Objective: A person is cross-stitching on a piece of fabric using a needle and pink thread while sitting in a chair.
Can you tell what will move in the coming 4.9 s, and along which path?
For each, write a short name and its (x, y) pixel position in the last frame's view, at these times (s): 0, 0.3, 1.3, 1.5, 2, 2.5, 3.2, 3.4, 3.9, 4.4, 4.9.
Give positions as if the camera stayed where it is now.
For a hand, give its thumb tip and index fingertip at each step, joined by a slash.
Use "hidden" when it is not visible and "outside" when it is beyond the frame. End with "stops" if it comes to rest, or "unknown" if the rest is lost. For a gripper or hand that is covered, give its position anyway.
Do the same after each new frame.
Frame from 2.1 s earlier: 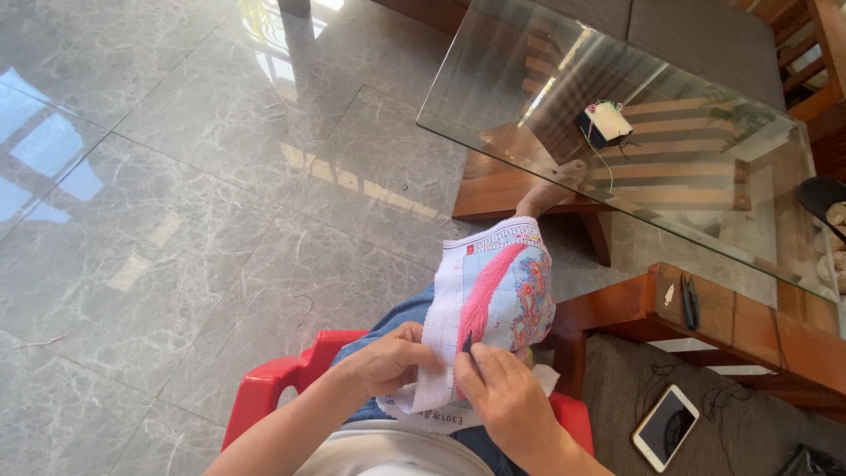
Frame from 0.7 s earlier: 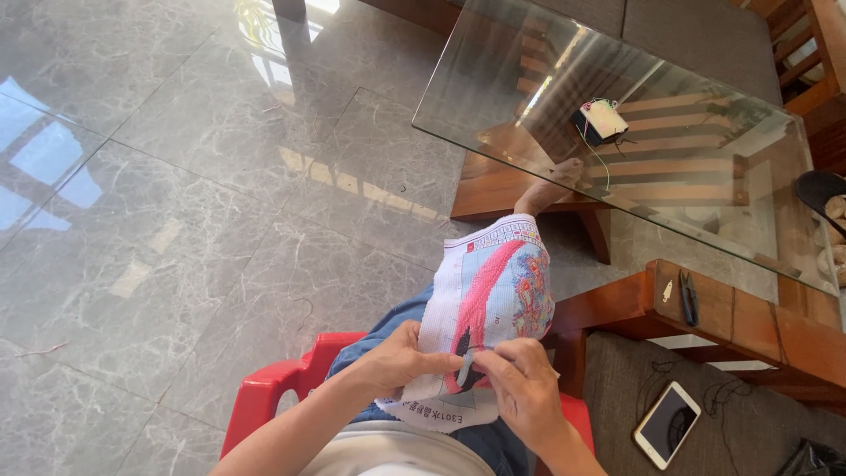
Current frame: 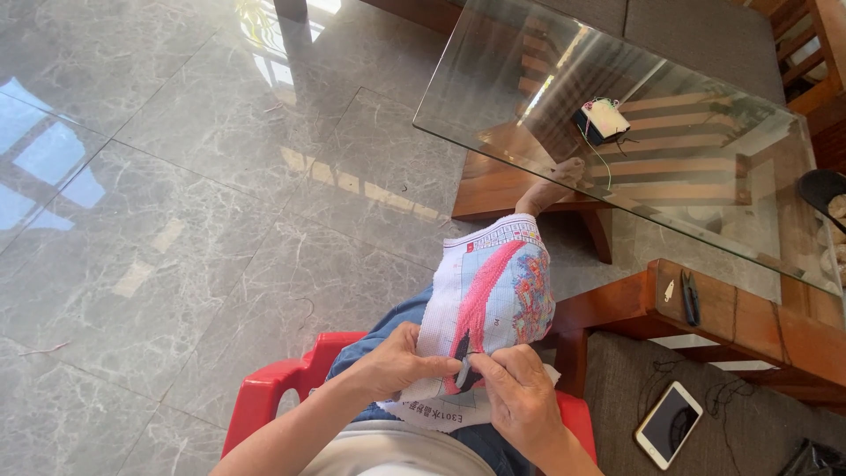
needle with thread: (468, 357) (467, 357) (476, 362) (473, 362) (409, 426) (435, 391) (465, 350) stops
left hand: (461, 365)/(449, 372) (461, 367)/(449, 372) (463, 379)/(464, 368) (465, 385)/(462, 378) (456, 379)/(446, 379) (464, 361)/(443, 369) (457, 357)/(464, 357) (457, 358)/(460, 361) (459, 368)/(447, 372) (458, 366)/(450, 372) (451, 362)/(457, 365)
right hand: (484, 367)/(473, 355) (489, 368)/(474, 356) (483, 367)/(483, 360) (475, 370)/(479, 357) (412, 427)/(411, 428) (451, 402)/(432, 394) (472, 364)/(470, 349) (471, 365)/(469, 350) (481, 354)/(469, 354) (467, 362)/(469, 359) (475, 360)/(468, 351)

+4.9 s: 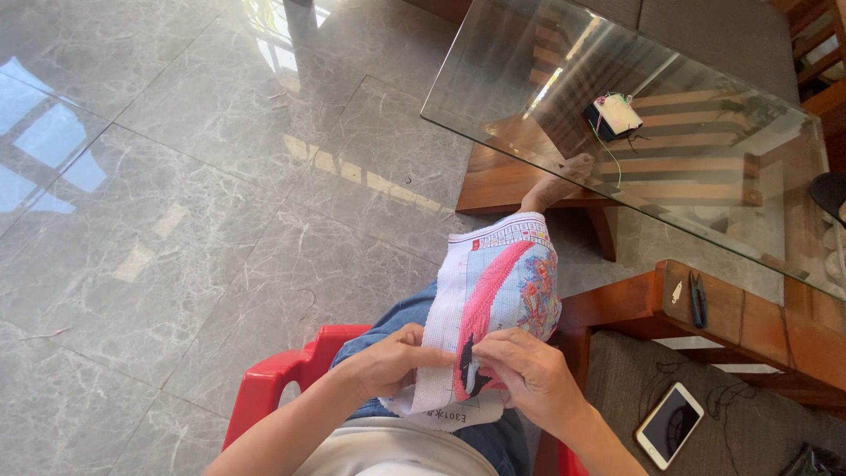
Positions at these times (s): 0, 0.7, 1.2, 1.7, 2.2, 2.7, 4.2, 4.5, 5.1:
needle with thread: (473, 352) (466, 355) (430, 434) (413, 408) (419, 409) (505, 342) (503, 328) stops
left hand: (456, 361)/(461, 364) (459, 353)/(464, 363) (455, 350)/(451, 363) (449, 338)/(431, 354) (455, 349)/(430, 345) (466, 381)/(456, 386) (471, 321)/(475, 322) (493, 333)/(493, 341) (492, 337)/(490, 337)
right hand: (481, 361)/(474, 351) (476, 376)/(471, 360) (437, 436)/(432, 443) (412, 412)/(416, 414) (419, 418)/(421, 419) (516, 352)/(507, 349) (519, 323)/(515, 325) (512, 327)/(506, 327) (511, 332)/(504, 336)

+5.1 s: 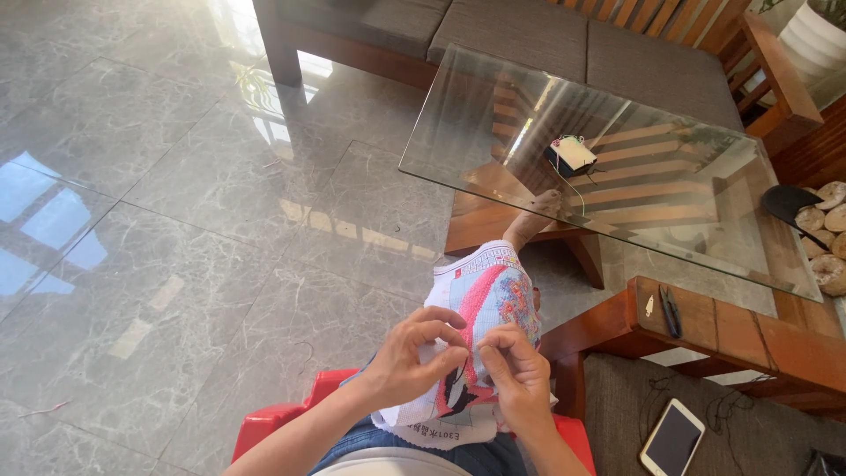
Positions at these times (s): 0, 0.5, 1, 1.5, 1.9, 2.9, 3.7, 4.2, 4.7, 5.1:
needle with thread: (475, 348) (467, 359) (475, 355) (474, 362) (475, 355) (479, 363) (461, 365) (456, 425) (426, 451) (471, 383)
left hand: (466, 352)/(466, 353) (456, 349)/(455, 364) (470, 356)/(469, 365) (470, 367)/(469, 372) (460, 354)/(466, 361) (460, 402)/(455, 395) (453, 406)/(450, 401) (452, 404)/(447, 402) (461, 400)/(439, 409) (453, 394)/(453, 399)
right hand: (485, 348)/(480, 351) (478, 361)/(475, 361) (486, 359)/(481, 360) (486, 359)/(482, 362) (487, 355)/(482, 361) (488, 365)/(480, 364) (470, 369)/(460, 367) (466, 432)/(458, 428) (437, 451)/(432, 450) (482, 384)/(476, 375)

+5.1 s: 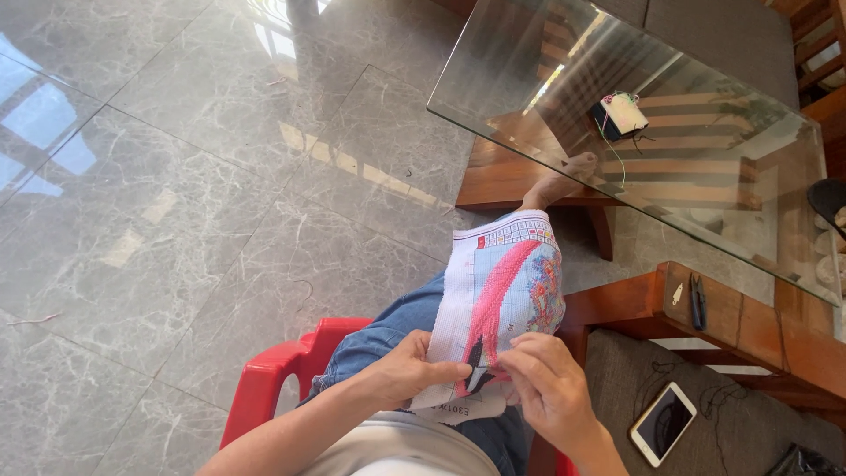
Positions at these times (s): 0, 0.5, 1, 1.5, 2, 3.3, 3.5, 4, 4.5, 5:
needle with thread: (496, 364) (523, 344) (479, 377) (481, 366) (480, 366) (478, 366) (478, 369) (483, 376) (458, 393) (443, 431)
left hand: (471, 369)/(469, 373) (480, 371)/(466, 373) (472, 363)/(465, 371) (468, 373)/(464, 376) (467, 372)/(463, 377) (468, 367)/(464, 372) (470, 367)/(468, 369) (473, 391)/(474, 375) (472, 396)/(467, 386) (468, 399)/(466, 390)
right hand: (507, 366)/(502, 357) (529, 348)/(523, 347) (489, 379)/(482, 377) (494, 371)/(485, 362) (495, 369)/(484, 364) (486, 375)/(483, 365) (484, 374)/(483, 371) (490, 378)/(495, 374) (461, 404)/(461, 397) (450, 441)/(449, 431)

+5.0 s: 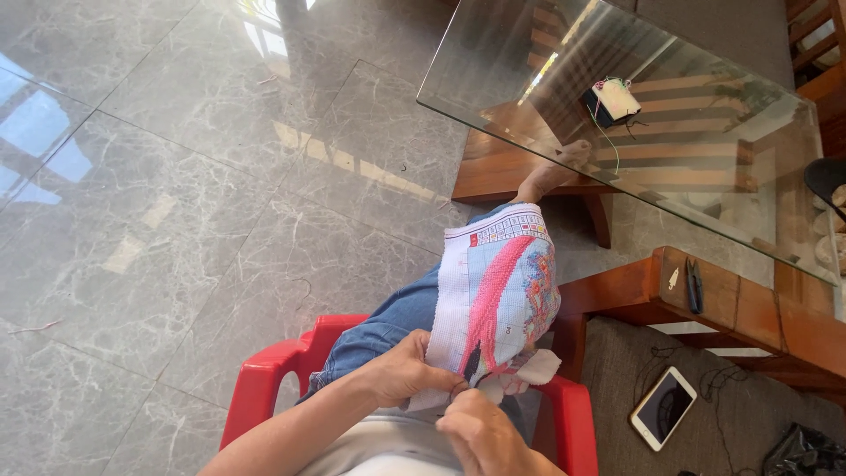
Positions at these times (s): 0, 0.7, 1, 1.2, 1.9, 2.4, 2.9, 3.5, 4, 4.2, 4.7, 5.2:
cross-stitch fabric: (489, 304) (489, 304) (489, 303) (491, 304) (485, 305) (486, 298) (500, 307) (513, 285) (482, 290) (487, 286) (503, 263) (511, 238)
needle with thread: (440, 422) (478, 374) (478, 372) (474, 371) hidden hidden hidden hidden hidden hidden hidden hidden
left hand: (465, 389)/(463, 381) (466, 386)/(463, 382) (465, 387)/(459, 385) (465, 386)/(455, 384) (431, 343)/(446, 344) (437, 350)/(466, 350) (489, 351)/(495, 360) (503, 304)/(473, 327) (442, 318)/(450, 337) (455, 309)/(465, 327) (489, 276)/(496, 299) (492, 247)/(500, 270)
right hand: (448, 431)/(447, 422) (494, 381)/(487, 365) (493, 379)/(486, 365) (494, 374)/(480, 365) (457, 426)/(464, 403) (573, 399)/(568, 390) (565, 251)/(568, 235) (520, 347)/(543, 317) (511, 307)/(513, 306) (470, 417)/(477, 395) (434, 398)/(439, 399) (474, 344)/(467, 336)

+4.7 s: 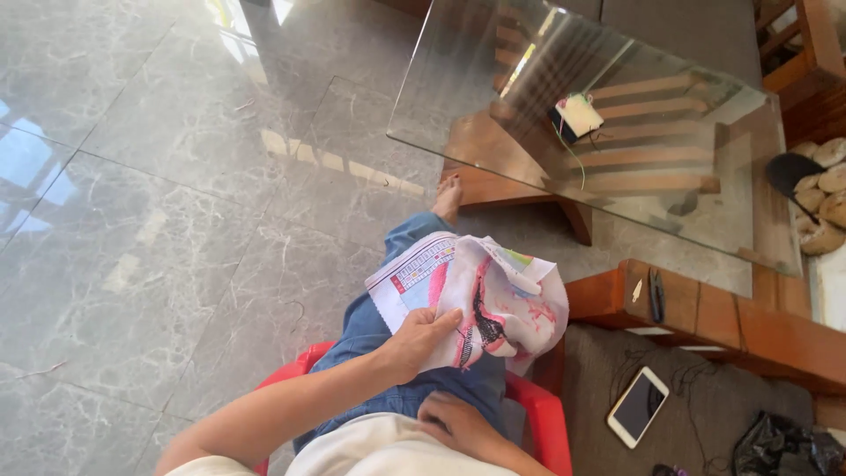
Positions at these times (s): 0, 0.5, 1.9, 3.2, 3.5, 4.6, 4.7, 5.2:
cross-stitch fabric: (473, 299) (479, 275) (436, 323) (447, 354) stops
needle with thread: hidden hidden (428, 383) (452, 432) (451, 433) (477, 418) (469, 419) (482, 428)
left hand: (461, 313)/(468, 332) (461, 285)/(470, 306) (394, 368)/(404, 382) (445, 425)/(445, 415) (446, 427)/(445, 416) (444, 389)/(456, 390) (447, 389)/(459, 389) (449, 387)/(464, 389)
right hand: (420, 422)/(426, 422) (453, 371)/(447, 364) (453, 362)/(450, 368) (466, 439)/(459, 429) (463, 438)/(457, 430) (484, 429)/(479, 420) (482, 428)/(472, 419) (481, 431)/(472, 422)

